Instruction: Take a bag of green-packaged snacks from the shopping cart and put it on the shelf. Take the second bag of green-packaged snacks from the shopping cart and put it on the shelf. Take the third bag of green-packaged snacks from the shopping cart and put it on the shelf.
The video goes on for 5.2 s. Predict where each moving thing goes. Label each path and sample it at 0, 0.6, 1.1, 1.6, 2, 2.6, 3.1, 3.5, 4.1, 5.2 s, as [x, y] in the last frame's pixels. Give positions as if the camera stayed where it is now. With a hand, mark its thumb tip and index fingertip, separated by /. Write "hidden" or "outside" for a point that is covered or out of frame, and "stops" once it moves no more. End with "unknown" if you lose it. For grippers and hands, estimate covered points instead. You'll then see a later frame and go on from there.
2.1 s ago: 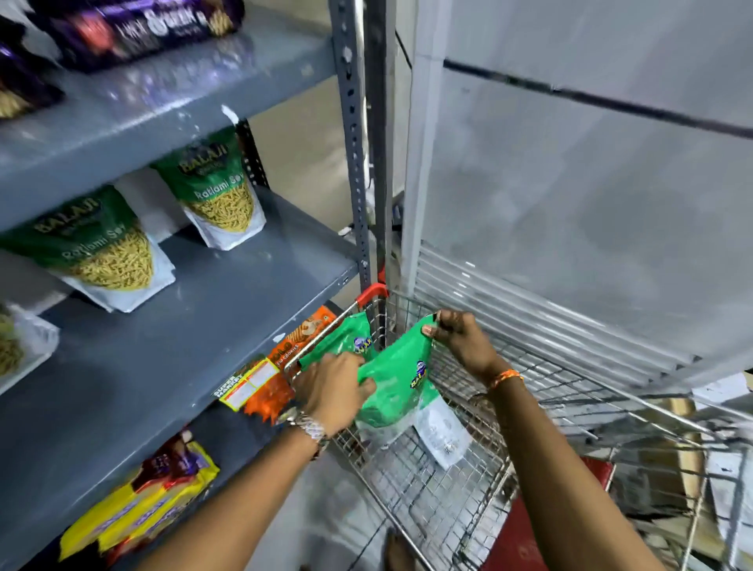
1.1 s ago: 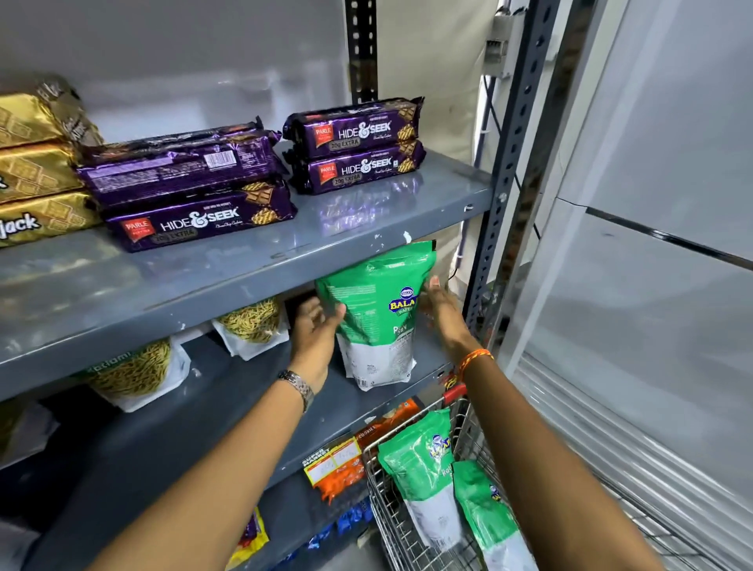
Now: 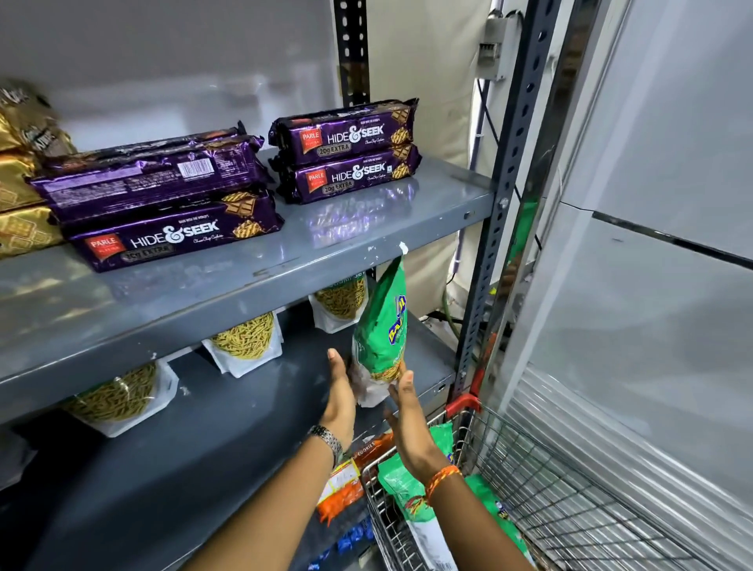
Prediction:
green Balaji snack bag: [497, 516] [497, 516] [522, 554] [512, 553] [511, 515] [245, 429] [224, 409] [235, 400] [258, 401] [260, 381]
green Balaji snack bag: [414, 489] [414, 489] [414, 489] [414, 489] [414, 489] [414, 489] [414, 489] [414, 489] [414, 489] [430, 493]
left hand: [332, 347]/[352, 351] [405, 455]/[425, 480] [486, 519]/[482, 527] [461, 529]/[473, 532] [439, 498]/[444, 500] [216, 397]/[226, 394] [185, 394]/[197, 388] [201, 438]/[241, 439] [210, 426]/[242, 418] [412, 470]/[426, 486]
right hand: [403, 372]/[390, 360] [507, 459]/[497, 462] outside outside outside/[517, 532] [276, 478]/[326, 408] [271, 464]/[308, 398] [309, 441]/[291, 388] [307, 449]/[292, 391] [472, 483]/[471, 468]

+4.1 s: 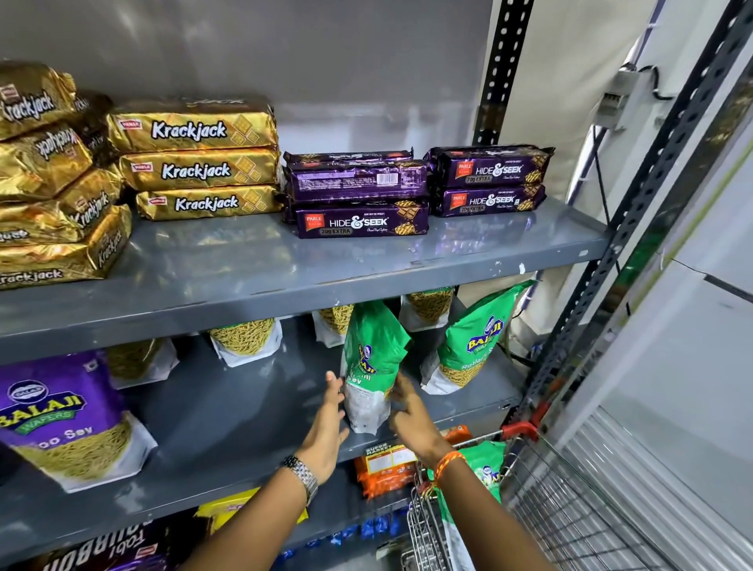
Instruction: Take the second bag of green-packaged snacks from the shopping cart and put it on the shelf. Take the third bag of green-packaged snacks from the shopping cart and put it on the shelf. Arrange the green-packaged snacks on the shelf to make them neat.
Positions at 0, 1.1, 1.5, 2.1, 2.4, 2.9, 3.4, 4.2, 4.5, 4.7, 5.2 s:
green Balaji snack bag: [480, 473] [481, 497] [474, 502] [504, 505] [518, 492] [307, 457] [209, 410] [239, 402] [235, 402] [229, 398] [231, 393]
left hand: [329, 375]/[345, 378] [471, 469]/[481, 487] [450, 466]/[442, 476] [472, 488]/[478, 504] [470, 469]/[474, 483] [228, 411]/[245, 417] [136, 372]/[134, 375] [160, 410]/[188, 402] [218, 490]/[225, 440] [227, 466]/[222, 426] [253, 442]/[211, 418]
right hand: [391, 418]/[385, 369] [523, 503]/[523, 490] [511, 468]/[510, 455] [547, 484]/[539, 477] [573, 459]/[565, 457] [365, 381]/[356, 384] [268, 362]/[259, 349] [288, 461]/[268, 426] [254, 471]/[257, 414] [272, 489]/[260, 436] [347, 422]/[401, 366]

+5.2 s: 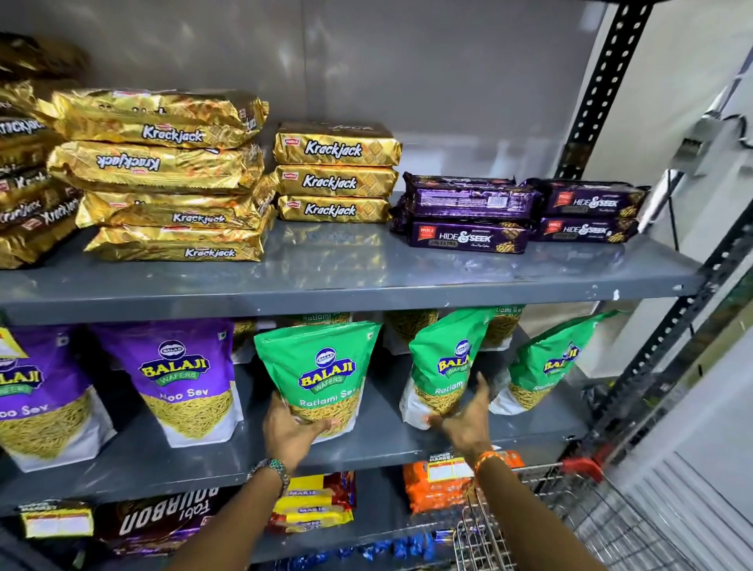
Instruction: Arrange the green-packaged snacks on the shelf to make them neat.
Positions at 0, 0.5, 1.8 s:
left hand: [338, 424]/[300, 396] [329, 423]/[300, 389] [445, 417]/[420, 383]
right hand: [419, 421]/[472, 377] [409, 412]/[470, 386] [512, 396]/[579, 378]

